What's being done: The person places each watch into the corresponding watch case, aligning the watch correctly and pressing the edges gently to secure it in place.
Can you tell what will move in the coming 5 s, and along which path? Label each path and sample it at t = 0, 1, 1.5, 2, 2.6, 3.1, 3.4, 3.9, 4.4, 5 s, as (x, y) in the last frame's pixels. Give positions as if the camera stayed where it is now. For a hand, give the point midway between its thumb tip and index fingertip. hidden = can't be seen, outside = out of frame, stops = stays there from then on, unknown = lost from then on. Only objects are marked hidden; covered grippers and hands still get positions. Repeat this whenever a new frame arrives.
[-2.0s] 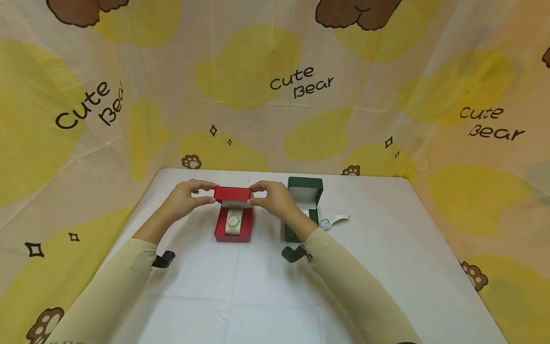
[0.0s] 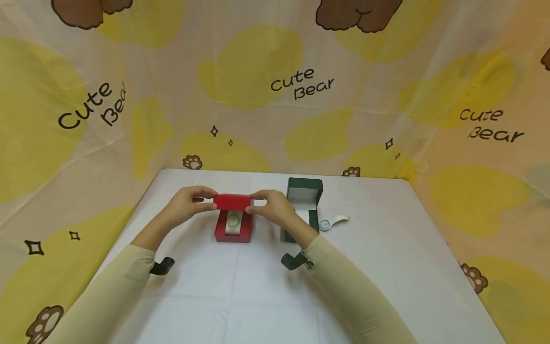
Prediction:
left hand: (213, 201) (214, 207) (214, 210) (213, 213) (213, 218) stops
right hand: (246, 202) (246, 208) (245, 210) (245, 214) (244, 219) (244, 222) (243, 224) (244, 222) (245, 220) (247, 225)

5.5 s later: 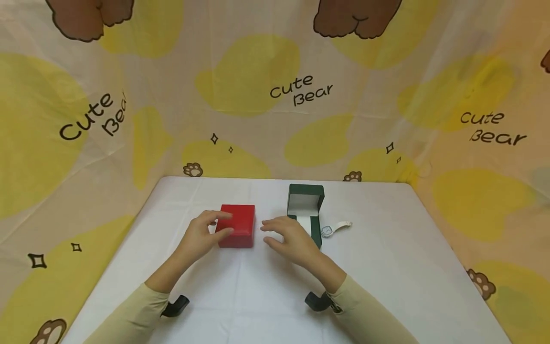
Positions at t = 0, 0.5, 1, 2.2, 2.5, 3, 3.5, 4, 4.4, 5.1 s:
left hand: (228, 224) (246, 224) (271, 229) (298, 224) stops
right hand: (260, 235) (279, 230) (299, 225) (333, 228) (335, 230) (336, 232) (334, 234) (329, 230) stops

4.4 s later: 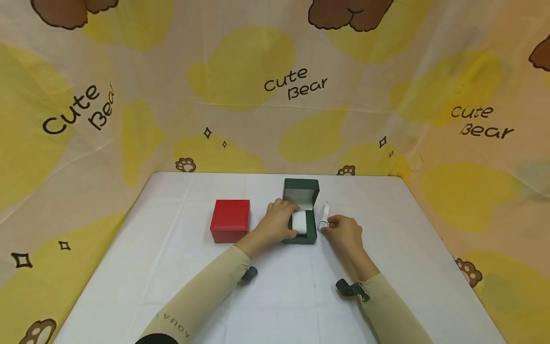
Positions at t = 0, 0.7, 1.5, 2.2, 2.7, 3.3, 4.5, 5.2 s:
white wristwatch: (324, 224) (328, 224) (324, 221) (314, 225) (303, 228) (286, 226) (299, 223) (296, 216)
white watch cushion: (299, 222) (299, 221) (299, 220) (290, 221) (282, 225) stops
left hand: (295, 222) (297, 221) (295, 220) (288, 221) (277, 225) stops
right hand: (323, 225) (324, 223) (321, 220) (312, 222) (302, 220) (292, 220) (290, 222) (288, 224)

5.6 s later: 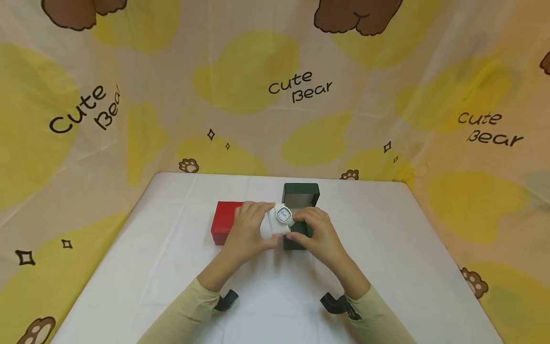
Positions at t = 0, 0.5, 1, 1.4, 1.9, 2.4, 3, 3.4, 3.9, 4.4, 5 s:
white wristwatch: (284, 215) (282, 214) (283, 212) (283, 208) (278, 212) (285, 217) (286, 221) (288, 223) (285, 222) (285, 225) (282, 226)

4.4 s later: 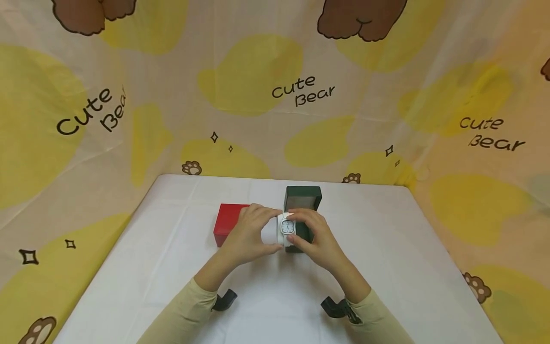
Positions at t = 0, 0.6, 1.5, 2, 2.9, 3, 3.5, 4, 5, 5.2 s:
white wristwatch: (288, 227) (285, 229) (288, 223) (291, 223) (307, 220) (309, 221) (308, 221) (307, 222) stops
white watch cushion: (284, 230) (283, 230) (287, 226) (290, 225) (305, 225) (307, 225) (307, 225) (306, 226) stops
left hand: (279, 231) (277, 231) (280, 226) (283, 225) (297, 224) (298, 225) (299, 225) (298, 226) stops
right hand: (284, 229) (282, 230) (290, 226) (294, 225) (309, 224) (309, 225) (310, 224) (308, 225) (306, 228) (306, 228)

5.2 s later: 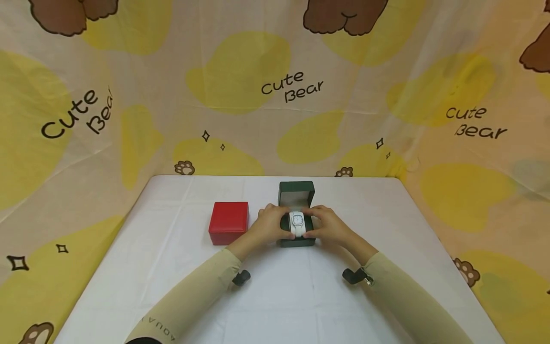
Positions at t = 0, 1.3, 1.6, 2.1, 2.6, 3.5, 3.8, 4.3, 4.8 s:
left hand: (290, 225) (290, 225) (290, 226) (290, 225) (286, 219) (273, 190) (276, 187) (280, 185) (281, 186)
right hand: (299, 224) (299, 224) (298, 225) (300, 225) (309, 219) (321, 198) (319, 192) (313, 187) (311, 187)

